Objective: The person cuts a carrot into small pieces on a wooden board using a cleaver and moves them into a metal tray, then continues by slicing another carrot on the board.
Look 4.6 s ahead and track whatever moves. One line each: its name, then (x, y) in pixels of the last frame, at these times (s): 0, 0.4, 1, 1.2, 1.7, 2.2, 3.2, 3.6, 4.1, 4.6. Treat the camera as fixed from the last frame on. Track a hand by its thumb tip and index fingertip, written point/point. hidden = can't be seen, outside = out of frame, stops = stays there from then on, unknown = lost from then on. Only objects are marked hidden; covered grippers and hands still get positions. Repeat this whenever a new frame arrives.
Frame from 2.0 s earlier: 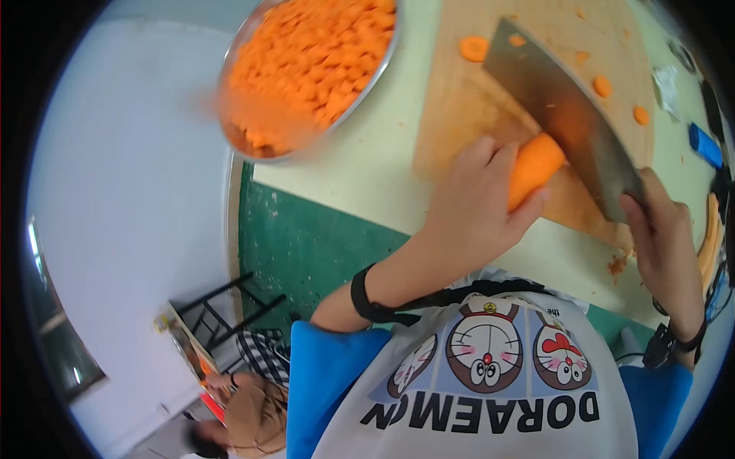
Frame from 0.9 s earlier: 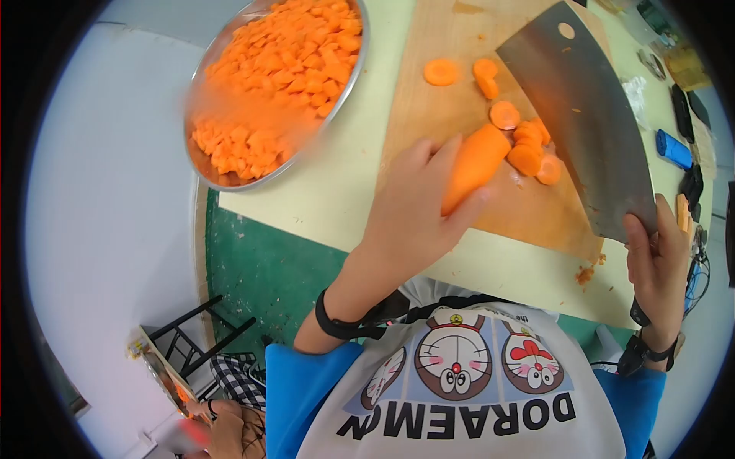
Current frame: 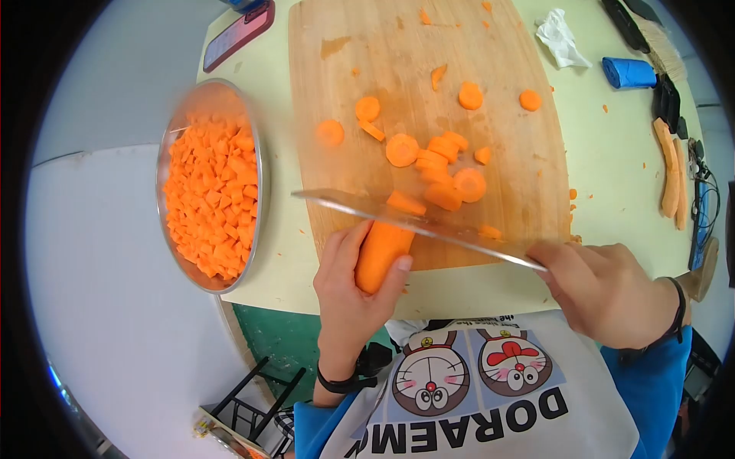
steel cleaver: (425, 227) (424, 242) (419, 242) (416, 242) (415, 242) (413, 245) (376, 211) (360, 197) (434, 146) (463, 174)
large peeled carrot: (385, 246) (378, 261) (380, 268) (379, 270) (378, 274) (384, 281) (393, 250) (394, 241) (379, 236) (321, 251)
left hand: (403, 257)/(372, 221) (400, 256)/(378, 233) (405, 254)/(386, 233) (406, 255)/(385, 233) (407, 259)/(384, 236) (409, 269)/(391, 241) (411, 257)/(376, 228) (409, 255)/(374, 223) (392, 251)/(362, 233) (328, 256)/(322, 245)
right hand: (561, 284)/(545, 256) (550, 295)/(536, 262) (542, 304)/(536, 272) (538, 303)/(533, 271) (536, 303)/(531, 273) (534, 301)/(537, 280) (505, 275)/(486, 251) (483, 271)/(463, 245) (534, 211)/(545, 202) (589, 233)/(584, 221)

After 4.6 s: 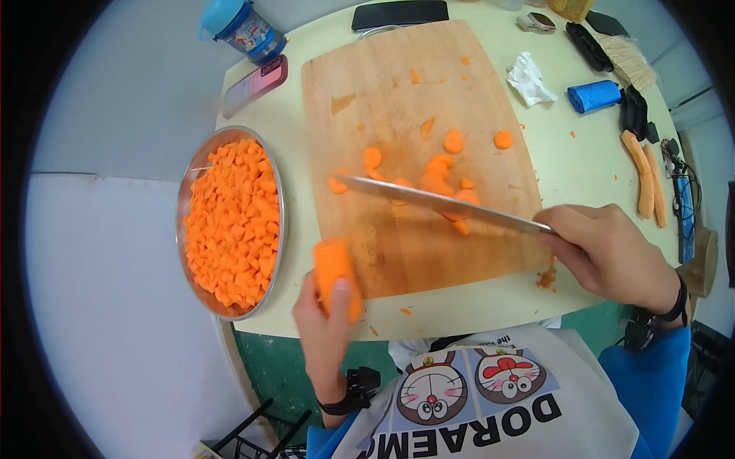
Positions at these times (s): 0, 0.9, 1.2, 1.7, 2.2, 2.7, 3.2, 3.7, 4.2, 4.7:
steel cleaver: (446, 204) (391, 197) (385, 181) (416, 168) (401, 126) (452, 176) (449, 217) (436, 254) (428, 255) (430, 248)
large peeled carrot: (335, 275) (302, 298) (295, 313) (301, 310) (317, 300) (386, 256) (400, 264) (411, 231) (411, 231) (398, 286)
pile of round carrot slices: (438, 179) (413, 131) (414, 121) (418, 119) (426, 121) (432, 122) stops
left hand: (342, 278)/(336, 272) (291, 299)/(304, 292) (284, 318)/(300, 305) (297, 316)/(302, 297) (322, 306)/(314, 282) (398, 271)/(367, 242) (409, 265)/(383, 246) (419, 276)/(404, 261) (422, 273)/(409, 263) (426, 274)/(404, 258)
right hand: (551, 236)/(545, 227) (476, 206)/(492, 197) (450, 194)/(456, 196) (495, 193)/(500, 184) (469, 148)/(485, 146) (531, 206)/(542, 198) (545, 243)/(523, 217) (551, 267)/(526, 235) (554, 269)/(520, 238) (536, 267)/(516, 237)

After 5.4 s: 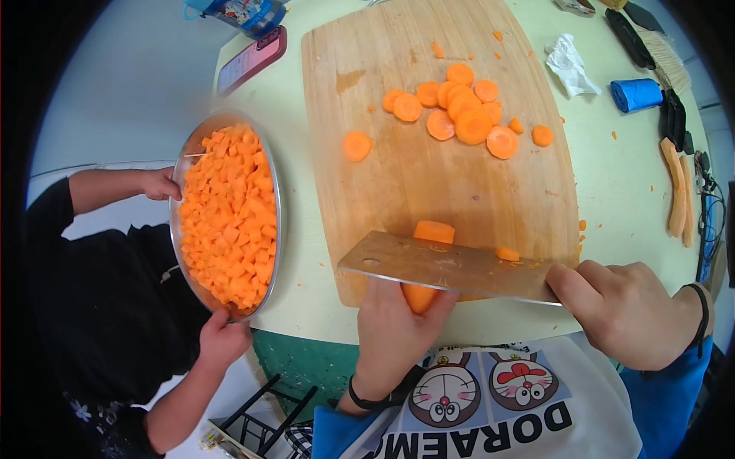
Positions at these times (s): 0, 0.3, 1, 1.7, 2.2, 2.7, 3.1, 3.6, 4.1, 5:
steel cleaver: (450, 267) (449, 270) (442, 266) (411, 244) (407, 245) (401, 222) (465, 170) (449, 272) (447, 267) (444, 268)
large peeled carrot: (420, 295) (419, 298) (425, 297) (427, 275) (425, 268) (429, 267) (424, 267) (435, 242) (437, 235) (437, 236)
right hand: (579, 310)/(556, 279) (581, 312)/(559, 282) (572, 307)/(560, 285) (550, 301)/(523, 270) (539, 298)/(520, 269) (524, 261)/(503, 240) (590, 252)/(584, 225) (580, 314)/(566, 285) (572, 312)/(564, 284) (570, 311)/(568, 290)

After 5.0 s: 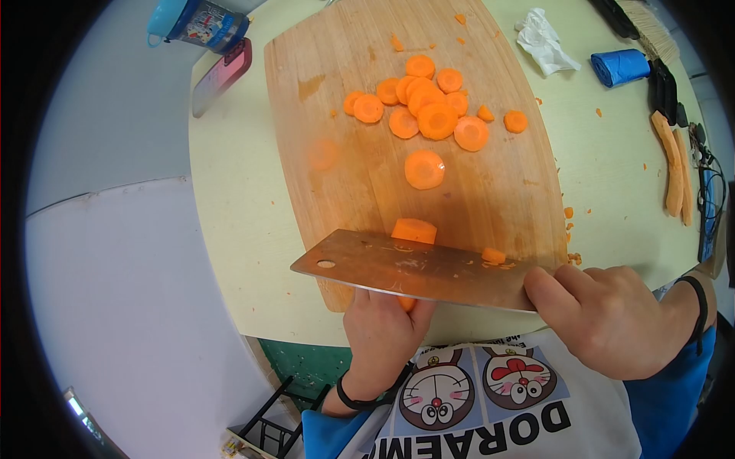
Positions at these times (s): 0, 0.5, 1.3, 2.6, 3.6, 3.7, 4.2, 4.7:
steel cleaver: (416, 271) (414, 274) (370, 247) (411, 275) (412, 278) (413, 280) (402, 278) (372, 242)
large peeled carrot: (413, 233) (414, 234) (412, 294) (420, 238) (421, 239) (421, 238) (423, 261) (424, 287)
left hand: (434, 288)/(408, 264) (427, 286)/(413, 267) (434, 285)/(391, 250) (434, 287)/(423, 268) (437, 290)/(423, 268) (436, 291)/(423, 267) (435, 295)/(420, 276) (448, 276)/(395, 246)
right hand: (553, 307)/(548, 287) (547, 308)/(551, 293) (499, 284)/(490, 264) (554, 315)/(544, 290) (545, 318)/(542, 296) (542, 320)/(541, 300) (538, 320)/(531, 288) (500, 285)/(493, 272)

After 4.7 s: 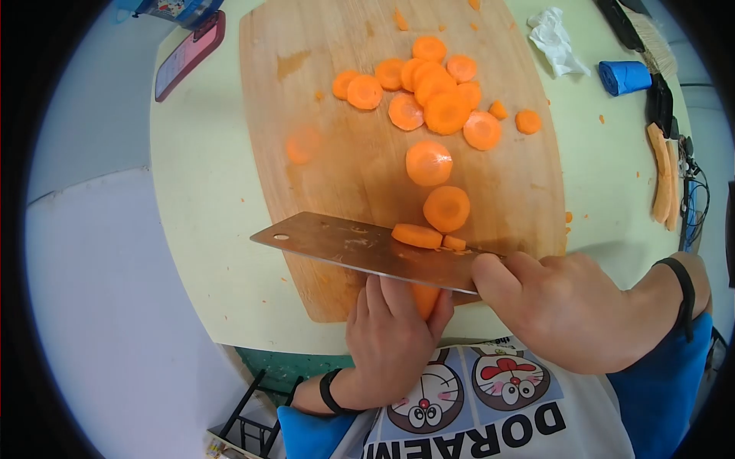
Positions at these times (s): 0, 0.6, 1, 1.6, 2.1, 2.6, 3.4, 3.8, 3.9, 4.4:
steel cleaver: (370, 252) (414, 202) (426, 284) (412, 302) (413, 306) (405, 304) (369, 233) (383, 234) (402, 259) (405, 313)
large peeled carrot: (425, 298) (414, 277) (411, 296) (412, 250) (415, 250) (419, 251) (419, 278) (414, 281) (413, 285) (412, 257)
left hand: (448, 284)/(393, 254) (449, 301)/(386, 270) (438, 293)/(394, 267) (426, 303)/(413, 280) (425, 300)/(413, 278) (422, 310)/(411, 286) (441, 292)/(387, 268) (456, 308)/(386, 269) (455, 307)/(384, 271) (428, 309)/(410, 288)
right hand: (512, 299)/(509, 287) (569, 292)/(555, 252) (569, 325)/(564, 306) (555, 330)/(553, 315) (551, 333)/(552, 319) (545, 334)/(549, 314) (524, 284)/(507, 264) (550, 296)/(541, 280) (561, 313)/(555, 299) (553, 339)/(552, 322)

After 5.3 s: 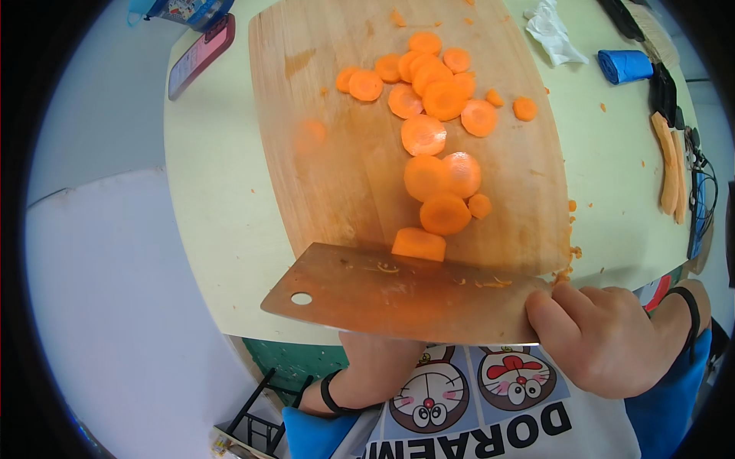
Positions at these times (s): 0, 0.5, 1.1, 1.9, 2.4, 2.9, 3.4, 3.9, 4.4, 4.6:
steel cleaver: (400, 296) (380, 286) (365, 263) (342, 259) (428, 206) (414, 289) (409, 297) (404, 295) (384, 286) (361, 268)
large peeled carrot: (418, 246) (416, 267) (413, 294) (411, 269) (414, 271) (419, 245) (418, 246) (419, 248) hidden hidden
left hand: (424, 299)/(412, 275) (425, 300)/(413, 278) (441, 289)/(390, 260) (437, 280)/(382, 259) (452, 290)/(382, 258) (435, 288)/(415, 278) (425, 289)/(417, 277) (417, 293)/(418, 280) (419, 299)/(417, 285) (445, 293)/(407, 284)
right hand: (541, 323)/(550, 314) (533, 322)/(527, 291) (514, 310)/(506, 295) (466, 294)/(460, 277) (576, 287)/(575, 270) (560, 329)/(553, 305) (557, 331)/(546, 308) (548, 325)/(550, 309) (525, 321)/(527, 305) (499, 307)/(500, 292)

